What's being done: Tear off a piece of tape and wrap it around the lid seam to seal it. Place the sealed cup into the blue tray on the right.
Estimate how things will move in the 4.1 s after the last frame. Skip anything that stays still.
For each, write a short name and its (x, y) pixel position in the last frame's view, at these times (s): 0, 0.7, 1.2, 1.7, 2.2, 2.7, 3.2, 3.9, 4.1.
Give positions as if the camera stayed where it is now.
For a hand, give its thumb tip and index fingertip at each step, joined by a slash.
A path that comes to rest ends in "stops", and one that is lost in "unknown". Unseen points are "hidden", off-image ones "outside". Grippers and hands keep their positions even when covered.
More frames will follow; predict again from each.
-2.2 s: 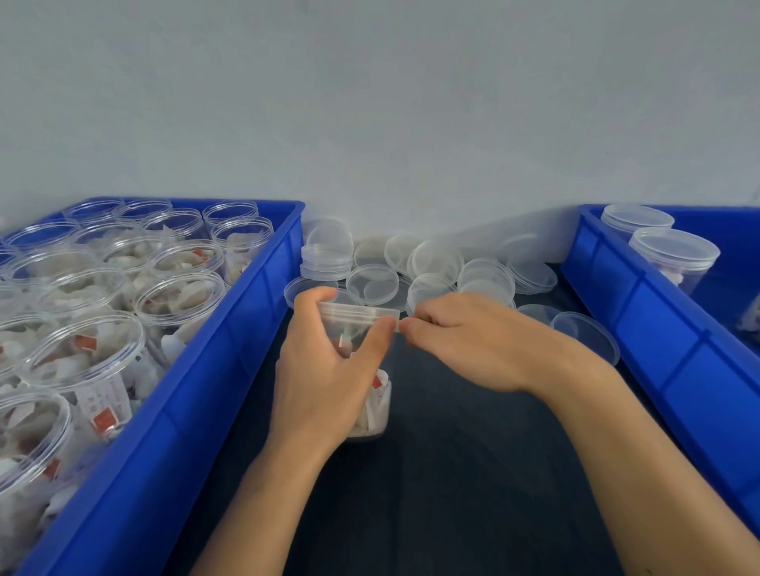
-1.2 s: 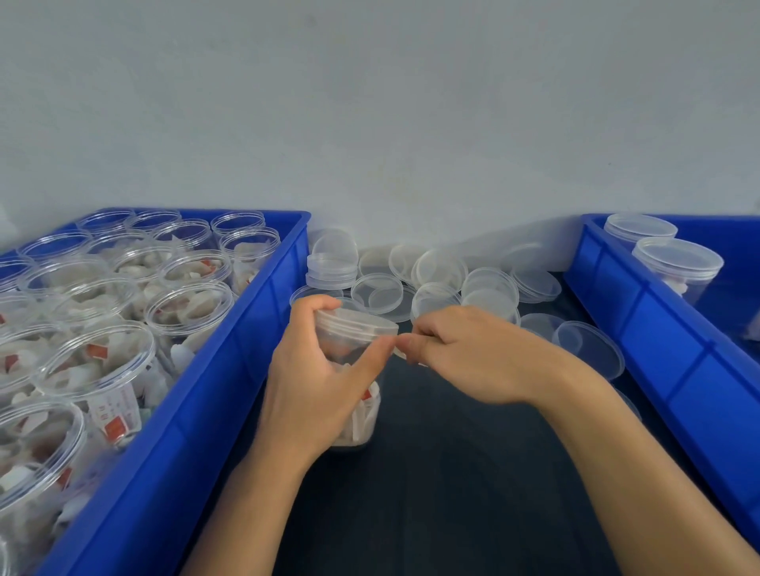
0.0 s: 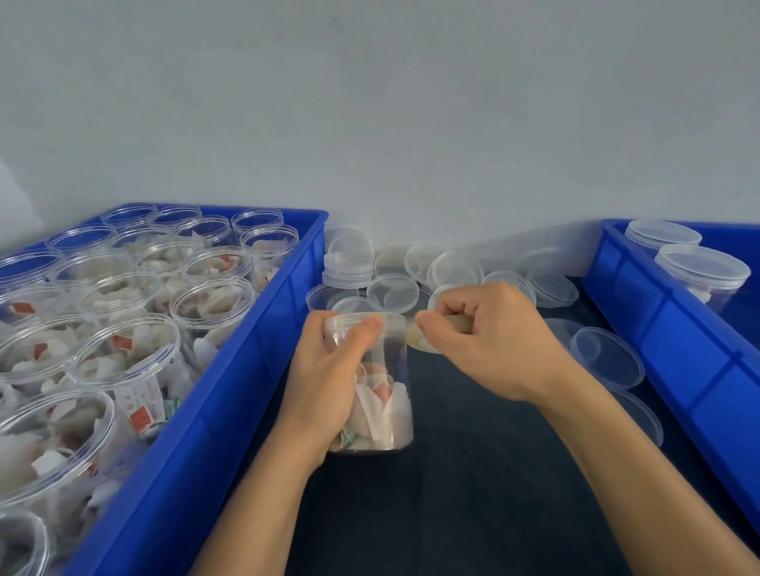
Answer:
clear lidded plastic cup of tea bags: (369, 382) (396, 405) (394, 412) (427, 429) (661, 244) outside (753, 334) (740, 318) (740, 318)
roll of clear tape: (439, 334) (474, 343) (464, 386) (473, 393) (484, 401) (484, 401) (484, 401) (452, 387) (449, 387)
left hand: (376, 320)/(362, 323) (398, 337)/(411, 351) (416, 353)/(396, 338) (453, 395)/(424, 321) (700, 238)/(602, 207) (740, 315)/outside (697, 323)/(690, 271) (378, 383)/(388, 360) (381, 380)/(395, 365)
right hand: (422, 314)/(457, 347) (440, 341)/(470, 357) (437, 404)/(441, 408) (412, 358)/(398, 325) (593, 210)/(600, 159) (744, 258)/outside (715, 284)/(737, 270) (409, 387)/(408, 384) (403, 375)/(401, 382)

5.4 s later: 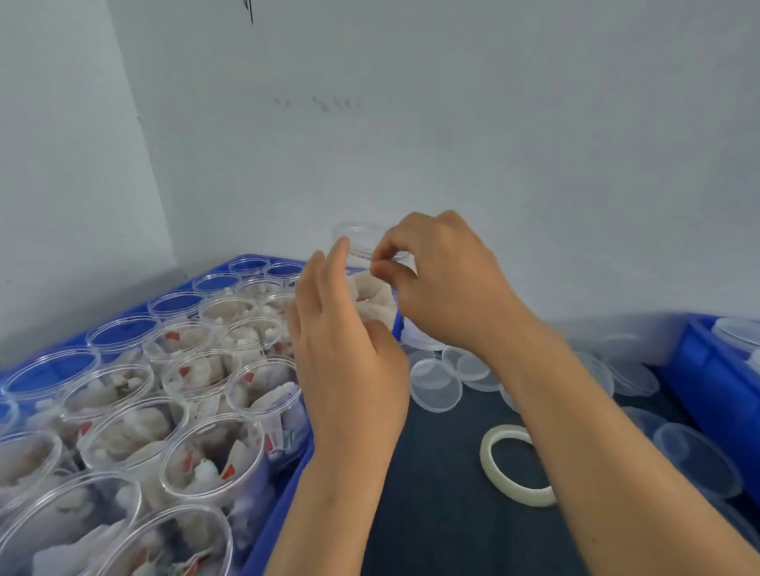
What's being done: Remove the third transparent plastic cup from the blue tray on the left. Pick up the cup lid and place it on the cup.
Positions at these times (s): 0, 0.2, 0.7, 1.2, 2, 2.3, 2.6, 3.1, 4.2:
clear plastic cup of tea bags: (370, 283) (428, 330) (409, 389) (416, 391) (487, 428) (479, 422) (484, 431) (493, 435) (502, 440)
round translucent plastic lid: (435, 385) (435, 385) (435, 385) (491, 375) (500, 390) (490, 384) (503, 393) (518, 403) (526, 411)
left hand: (354, 324)/(334, 241) (463, 354)/(397, 275) (442, 415)/(382, 355) (448, 419)/(389, 356) (519, 472)/(468, 378) (504, 462)/(453, 374) (505, 465)/(458, 373) (510, 469)/(473, 382) (521, 476)/(485, 383)
right hand: (381, 261)/(376, 271) (438, 308)/(434, 317) (470, 376)/(447, 350) (476, 372)/(477, 378) (494, 356)/(488, 366) (478, 382)/(468, 358) (493, 409)/(469, 361) (513, 425)/(480, 357) (498, 366)/(508, 360)

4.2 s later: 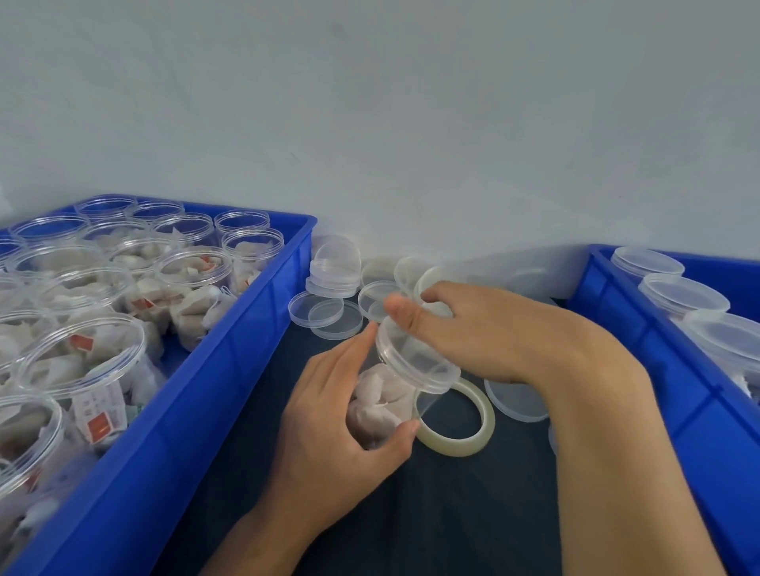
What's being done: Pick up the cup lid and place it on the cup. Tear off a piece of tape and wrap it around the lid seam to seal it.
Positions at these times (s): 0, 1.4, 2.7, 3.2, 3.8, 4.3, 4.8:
roll of clear tape: (452, 416) (452, 416) (444, 360) (448, 356) (452, 354) (459, 363) (456, 372)
clear plastic cup of tea bags: (394, 387) (375, 376) stops
round translucent plastic lid: (418, 353) (379, 335) stops
left hand: (413, 423)/(375, 325) (405, 404)/(361, 330) (403, 383)/(389, 356) (404, 387)/(391, 378) (395, 391)/(389, 398) (388, 388)/(380, 394) (391, 385)/(383, 390)
right hand: (378, 302)/(405, 298) (419, 318)/(440, 338) (424, 406)/(414, 362) (422, 405)/(414, 362) (426, 401)/(424, 347) (429, 393)/(413, 374) (437, 389)/(425, 394)

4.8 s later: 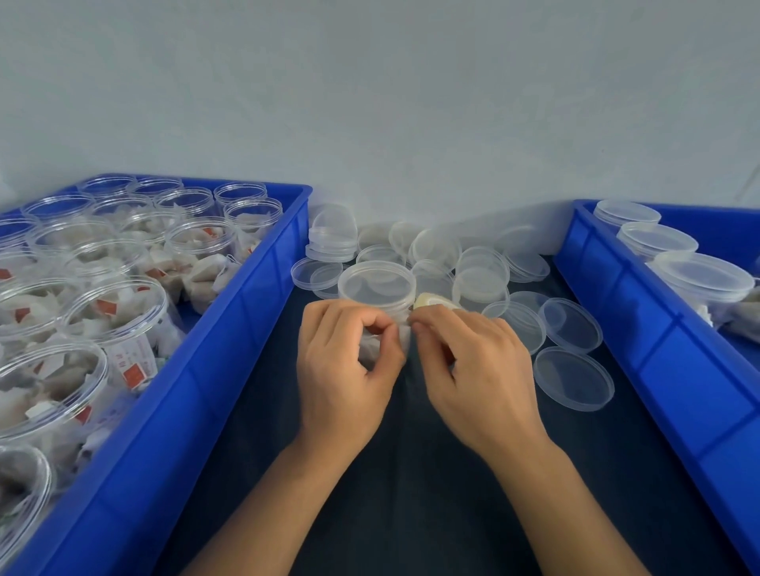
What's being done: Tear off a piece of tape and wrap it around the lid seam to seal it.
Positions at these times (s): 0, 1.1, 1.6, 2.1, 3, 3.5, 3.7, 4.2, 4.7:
roll of clear tape: (446, 314) (453, 337) (446, 341) (439, 333) stops
clear plastic cup of tea bags: (378, 321) (375, 335) (373, 335) (368, 337) (376, 362) (369, 356) (364, 352) (366, 358) (371, 363)
round translucent plastic lid: (376, 284) (387, 296) (384, 297) (376, 298) (391, 310) (384, 304) (374, 299) (380, 306) (385, 309)
left hand: (389, 325)/(383, 330) (417, 328)/(379, 281) (412, 320)/(374, 282) (398, 320)/(367, 293) (399, 324)/(378, 295) (395, 312)/(372, 282) (378, 304)/(355, 271) (373, 302)/(367, 278) (374, 306)/(365, 276)
right hand: (430, 326)/(420, 332) (429, 326)/(421, 333) (423, 325)/(421, 339) (420, 328)/(423, 336) (438, 332)/(429, 303) (422, 327)/(409, 301) (420, 324)/(408, 304) (433, 328)/(415, 308) (430, 329)/(407, 304)

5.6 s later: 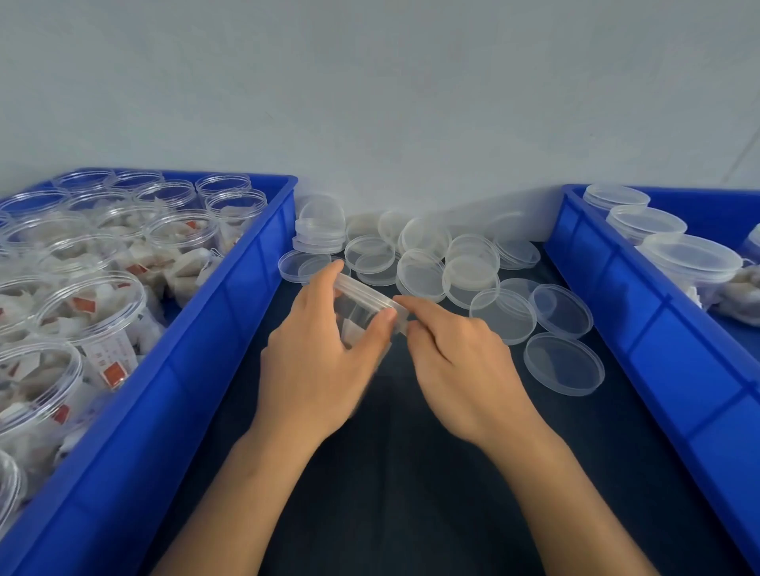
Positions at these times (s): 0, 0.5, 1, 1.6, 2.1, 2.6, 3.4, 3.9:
roll of clear tape: hidden hidden hidden hidden hidden (424, 322) (414, 334) (408, 341)
clear plastic cup of tea bags: (356, 338) (352, 349) (364, 354) (361, 334) (350, 342) (358, 349) (357, 350) (341, 345)
left hand: (393, 311)/(341, 253) (371, 301)/(338, 259) (373, 304)/(352, 265) (374, 299)/(354, 279) (371, 296)/(339, 276) (367, 293)/(355, 291) (370, 298)/(351, 280) (366, 297)/(343, 282)
right hand: (419, 319)/(390, 294) (412, 316)/(401, 294) (412, 320)/(399, 296) (404, 323)/(394, 322) (410, 320)/(394, 295) (416, 314)/(398, 300) (407, 320)/(395, 301) (405, 324)/(391, 301)

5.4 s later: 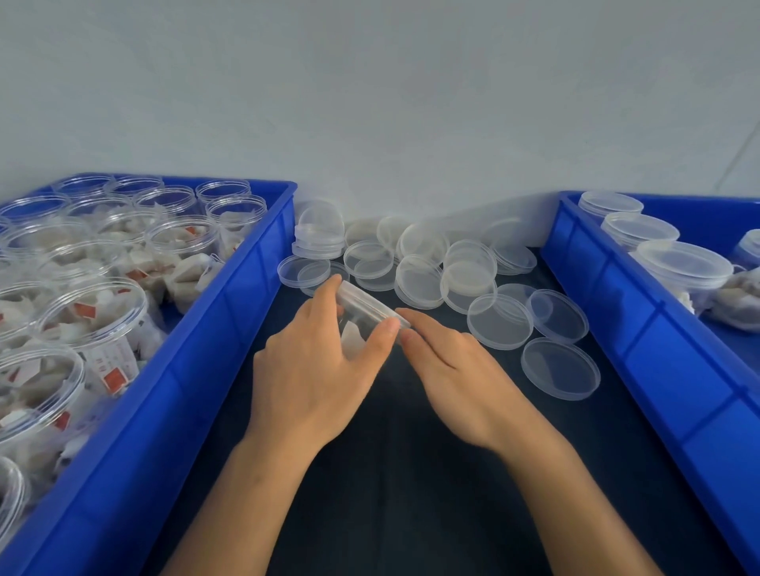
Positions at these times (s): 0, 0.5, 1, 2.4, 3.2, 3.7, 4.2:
clear plastic cup of tea bags: (354, 338) (354, 358) (358, 363) (353, 351) (364, 352) (356, 345) (362, 356)
left hand: (391, 317)/(345, 268) (364, 301)/(359, 299) (358, 300)/(362, 306) (378, 307)/(345, 272) (380, 311)/(352, 285) (384, 306)/(346, 277) (374, 304)/(359, 292)
right hand: (408, 330)/(388, 313) (415, 325)/(397, 309) (411, 323)/(399, 320) (414, 319)/(401, 310) (412, 321)/(400, 305) (418, 326)/(393, 295) (415, 325)/(399, 302)

